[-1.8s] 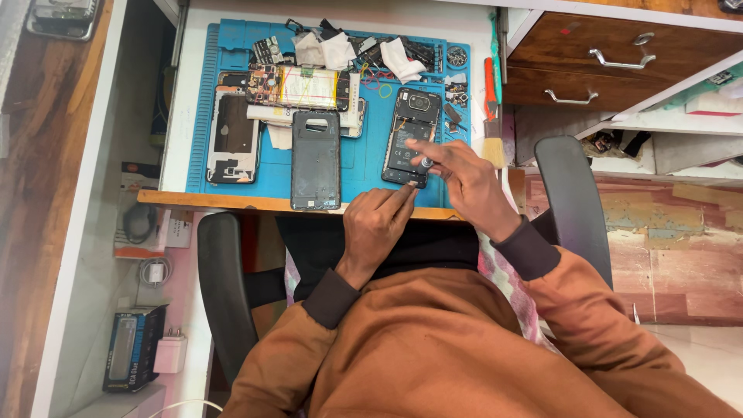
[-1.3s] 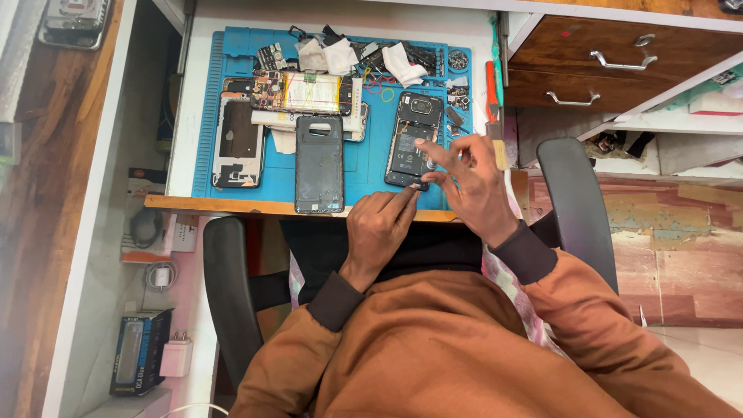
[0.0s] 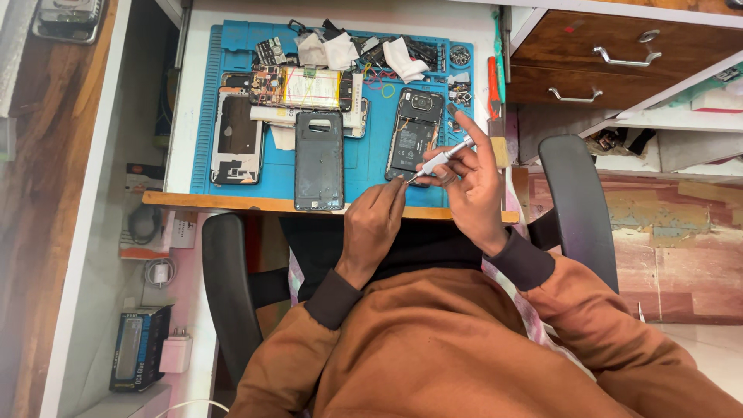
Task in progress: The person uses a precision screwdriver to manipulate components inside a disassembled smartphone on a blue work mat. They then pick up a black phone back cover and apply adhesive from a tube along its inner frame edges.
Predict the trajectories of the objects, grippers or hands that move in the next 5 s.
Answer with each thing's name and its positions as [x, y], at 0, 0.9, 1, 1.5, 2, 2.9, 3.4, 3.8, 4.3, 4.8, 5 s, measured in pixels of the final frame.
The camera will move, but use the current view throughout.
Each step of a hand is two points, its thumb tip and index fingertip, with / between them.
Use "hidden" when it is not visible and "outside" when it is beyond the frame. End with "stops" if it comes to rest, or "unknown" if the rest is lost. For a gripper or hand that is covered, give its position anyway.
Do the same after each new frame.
silver precision screwdriver: [440, 160] [435, 161] [436, 162] [439, 161] [431, 166] [428, 160] [428, 163] [430, 161] [385, 118] [341, 130] [346, 130]
left hand: [405, 188]/[401, 179] [404, 188]/[402, 176] [404, 190]/[402, 177] [389, 183]/[390, 158] [384, 187]/[390, 164] [378, 186]/[384, 156] [389, 191]/[397, 174] [388, 186]/[394, 168] [298, 154]/[285, 137] [318, 167]/[299, 142] [323, 173]/[309, 153]
right hand: [434, 168]/[460, 115] [432, 168]/[454, 118] [432, 168]/[452, 120] [444, 167]/[446, 123] [432, 171]/[430, 133] [436, 170]/[418, 134] [427, 175]/[416, 137] [427, 170]/[427, 125] [381, 127]/[399, 72] [339, 138]/[344, 79] [344, 139]/[351, 81]

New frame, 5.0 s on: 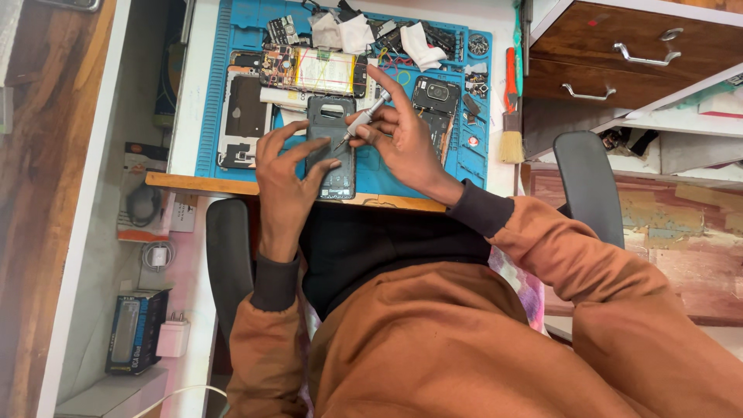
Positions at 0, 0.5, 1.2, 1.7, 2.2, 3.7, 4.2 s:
silver precision screwdriver: [362, 118] [368, 124] [422, 125] [434, 134] stops
left hand: [336, 162]/[323, 141] [339, 160]/[335, 149] [354, 166]/[352, 155] [364, 166]/[360, 156] [365, 167]/[360, 159] unknown
right hand: [360, 129]/[370, 68] [366, 134]/[378, 76] [413, 135]/[427, 83] [427, 146]/[446, 92] [423, 148]/[440, 93] stops

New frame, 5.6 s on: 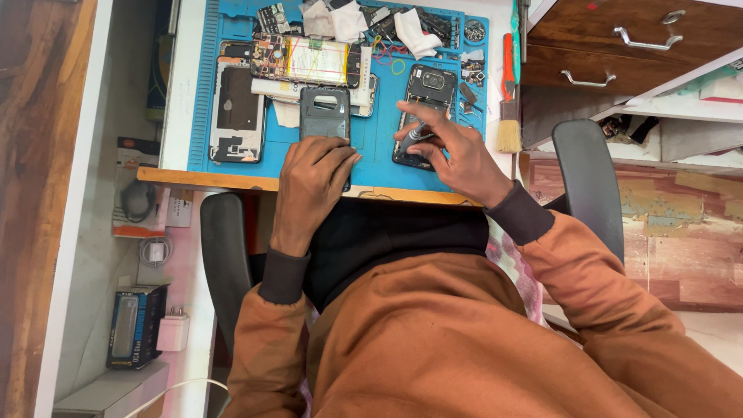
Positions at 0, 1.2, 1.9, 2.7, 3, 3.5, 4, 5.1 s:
silver precision screwdriver: [413, 136] [405, 146] hidden hidden hidden [397, 151] [403, 146] [402, 147]
left hand: [356, 158]/[350, 149] [356, 158]/[350, 151] [358, 162]/[353, 157] [362, 159]/[360, 151] [371, 159]/[368, 153] [381, 166]/[381, 158] stops
right hand: [412, 149]/[401, 102] [426, 150]/[388, 126] [406, 158]/[382, 130] [407, 162]/[372, 136] [406, 161]/[379, 134] [410, 156]/[384, 123] [410, 154]/[387, 118] [413, 153]/[389, 117]

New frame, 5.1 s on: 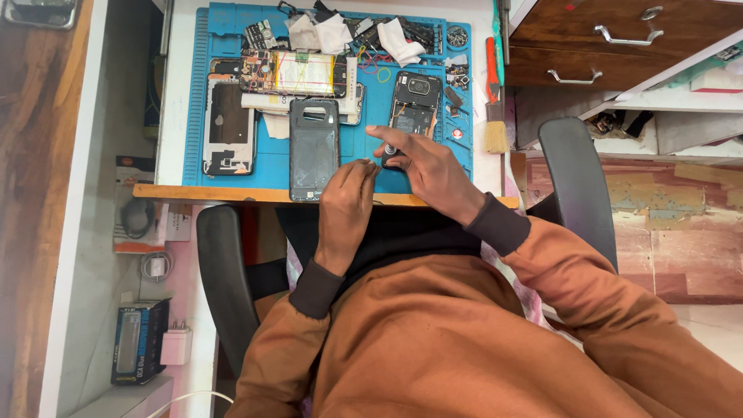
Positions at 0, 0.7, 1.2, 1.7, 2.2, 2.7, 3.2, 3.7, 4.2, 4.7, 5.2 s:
silver precision screwdriver: [389, 150] [402, 137] [398, 142] [468, 68] [460, 58] [452, 62] [434, 59] [439, 57] [439, 59] [437, 64] [363, 156]
black phone back cover: [313, 149] [313, 149] [313, 149] [313, 149] [313, 149] [313, 149] [313, 149] [311, 150] [265, 151] [267, 160] [271, 146]
left hand: [374, 171]/[371, 165] [376, 170]/[370, 164] [375, 171]/[370, 163] [378, 172]/[372, 153] [372, 177]/[375, 164] [375, 177]/[379, 163] [377, 177]/[380, 163] [349, 168]/[304, 122] [317, 169]/[243, 133] [256, 151]/[256, 135] [250, 149]/[263, 150]
right hand: [401, 155]/[375, 121] [397, 148]/[415, 92] [394, 152]/[407, 98] [455, 79]/[493, 34] [453, 63]/[491, 14] [451, 67]/[472, 17] [446, 68]/[434, 20] [439, 68]/[435, 22] [460, 72]/[432, 23] [434, 74]/[431, 29] [352, 163]/[354, 122]

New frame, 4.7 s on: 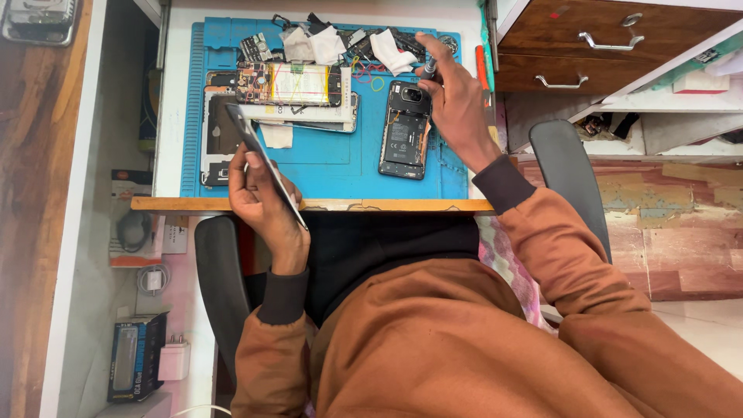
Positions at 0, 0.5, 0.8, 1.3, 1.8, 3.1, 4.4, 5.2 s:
silver precision screwdriver: [428, 69] [359, 159] [331, 143] stops
black phone back cover: [267, 165] [271, 153] [282, 149] [299, 158] [282, 145] [304, 156] [405, 209] [397, 229]
black and red adhesive tube: hidden hidden hidden hidden outside [376, 158] [347, 183] [340, 193]
left hand: [253, 158]/[252, 142] [246, 156]/[259, 157] [251, 153]/[272, 162] [264, 148]/[288, 162] [254, 157]/[275, 154] [279, 153]/[304, 137] [393, 196]/[381, 194] [387, 210]/[382, 209]
right hand: [425, 79]/[421, 35] [348, 168]/[348, 127] [347, 164]/[345, 139] outside [274, 30]/[282, 26] [387, 177]/[372, 144] [406, 164]/[388, 143] [422, 119]/[413, 118]

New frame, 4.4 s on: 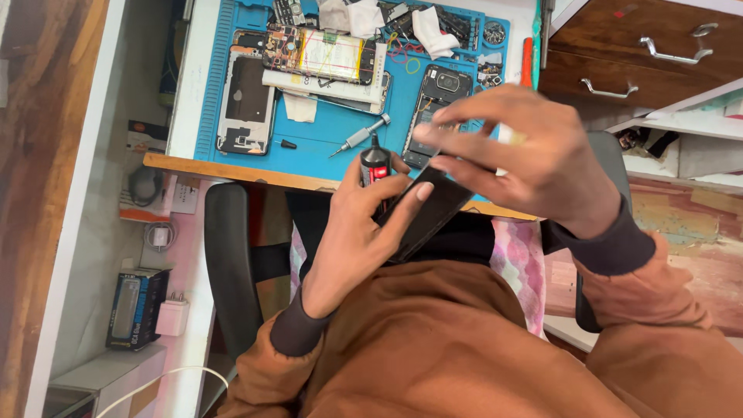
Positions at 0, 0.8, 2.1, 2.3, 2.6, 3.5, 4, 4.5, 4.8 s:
black phone back cover: [433, 207] [420, 226] [442, 213] [443, 210] [446, 196] [454, 196] [459, 192] [433, 155] [427, 153]
black and red adhesive tube: [375, 171] [366, 180] [357, 162] [357, 163] [361, 175] [365, 154] [361, 161] [353, 163] [345, 171]
left hand: [422, 191]/[409, 187] [414, 206]/[408, 203] [415, 187]/[410, 178] [411, 185]/[409, 168] [397, 176]/[398, 161] [424, 171]/[421, 159] [414, 182]/[414, 165] [423, 173]/[401, 188] [416, 171]/[399, 180]
right hand: [443, 159]/[428, 135] [468, 113]/[459, 110] [458, 177]/[451, 135] [455, 177]/[451, 134] [466, 161]/[466, 117] [487, 150]/[481, 107] [488, 141]/[479, 103] [479, 122]/[471, 116] [467, 137]/[453, 134]

